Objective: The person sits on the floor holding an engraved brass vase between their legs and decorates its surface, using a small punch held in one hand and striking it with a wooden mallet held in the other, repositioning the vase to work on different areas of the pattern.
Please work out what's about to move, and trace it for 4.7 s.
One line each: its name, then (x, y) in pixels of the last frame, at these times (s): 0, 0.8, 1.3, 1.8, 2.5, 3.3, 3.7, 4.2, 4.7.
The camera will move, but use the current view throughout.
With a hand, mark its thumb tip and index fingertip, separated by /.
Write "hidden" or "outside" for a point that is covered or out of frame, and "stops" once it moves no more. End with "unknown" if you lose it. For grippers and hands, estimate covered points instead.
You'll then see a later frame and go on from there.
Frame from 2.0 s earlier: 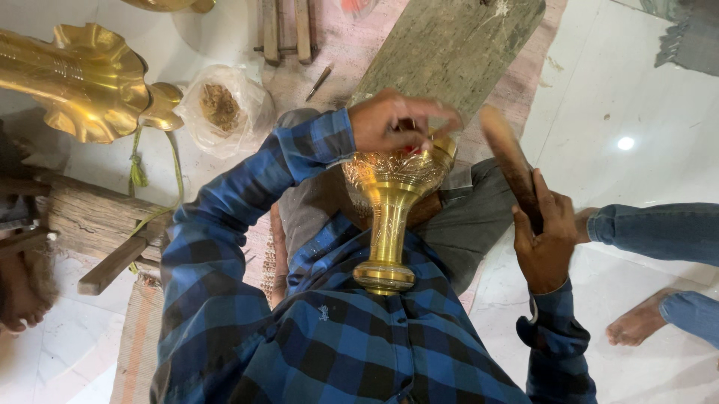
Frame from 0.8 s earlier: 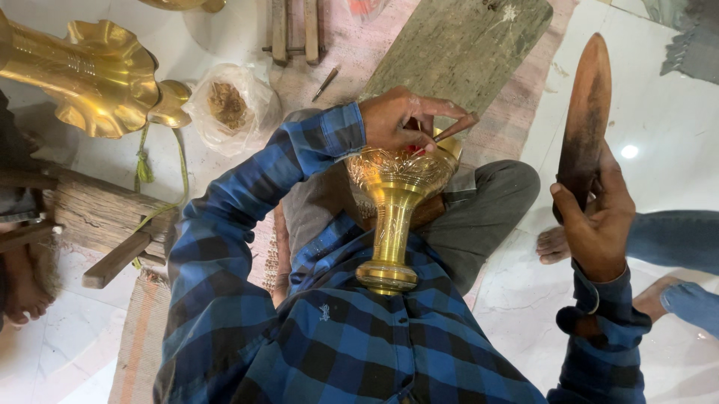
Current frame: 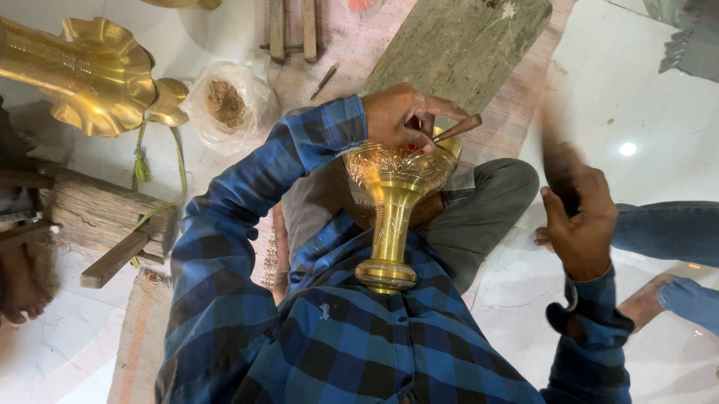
wooden mallet stick: (561, 159) (529, 145) (529, 140) (535, 138) (543, 139) (561, 126) (557, 99) (552, 81) (552, 61)
small metal punch: (457, 128) (454, 126) (453, 124) (452, 123) (450, 120) (445, 115) (441, 110) (433, 109) (430, 106)
left hand: (435, 155)/(470, 115) (436, 150)/(474, 112) (432, 145)/(470, 105) (432, 140)/(472, 101) (433, 143)/(470, 98) (425, 138)/(458, 93) (417, 132)/(449, 85) (417, 139)/(437, 88) (419, 136)/(432, 85)
right hand: (549, 191)/(581, 149) (553, 185)/(570, 145) (554, 182)/(567, 142) (553, 180)/(569, 140) (552, 183)/(574, 140) (557, 169)/(583, 123) (563, 160)/(580, 110) (563, 150)/(572, 95) (556, 139)/(566, 82)

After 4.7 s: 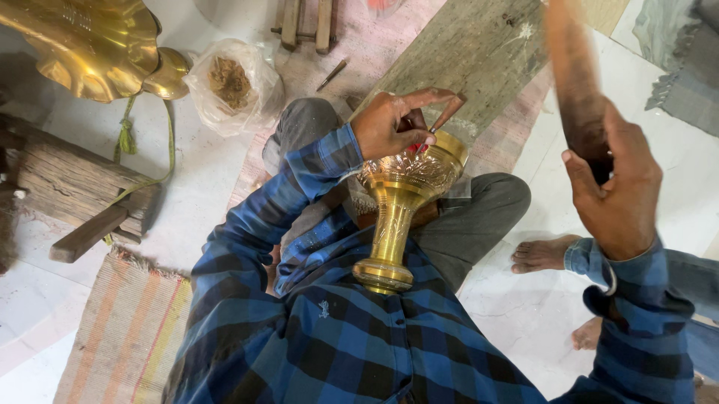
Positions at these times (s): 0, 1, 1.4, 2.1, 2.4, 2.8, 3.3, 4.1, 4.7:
wooden mallet stick: (577, 84) (547, 91) (540, 72) (519, 61) (505, 95) (499, 116) (480, 47) (481, 66) (449, 36)
small metal punch: (447, 113) (432, 112) (426, 112) (420, 111) (419, 108) (398, 114) stops
left hand: (432, 141)/(452, 93) (423, 139)/(435, 89) (420, 140)/(426, 90) (415, 136)/(418, 87) (413, 134)/(411, 87) (408, 135)/(391, 94) (406, 132)/(388, 90) (405, 136)/(386, 96) (402, 137)/(385, 98)
right hand: (570, 159)/(589, 107) (571, 149)/(574, 94) (575, 136)/(565, 84) (566, 121)/(553, 65) (566, 124)/(548, 80) (561, 144)/(525, 109) (551, 88)/(517, 41) (555, 81)/(506, 45) (540, 83)/(494, 36)

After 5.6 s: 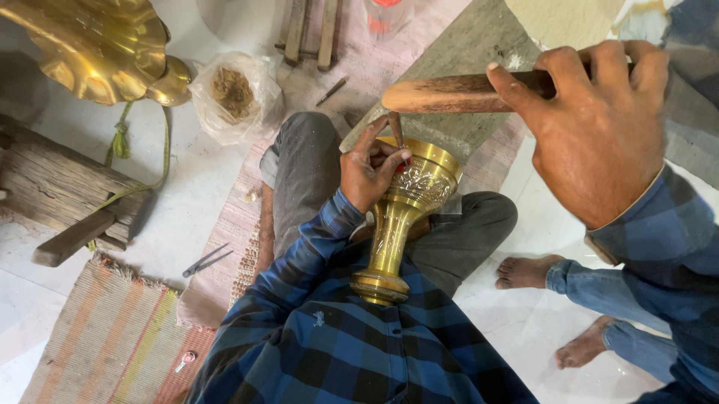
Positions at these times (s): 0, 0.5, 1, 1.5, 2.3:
wooden mallet stick: (483, 93) (496, 106) (485, 182) (538, 130) (533, 112)
small metal punch: (397, 130) (392, 132) (433, 137) (430, 142) (434, 134)
left hand: (404, 152)/(388, 115) (399, 146)/(382, 110) (424, 161)/(437, 119) stops
right hand: (534, 102)/(502, 69) (544, 122)/(512, 92) (506, 221)/(508, 183) (565, 184)/(575, 135) (546, 162)/(558, 106)

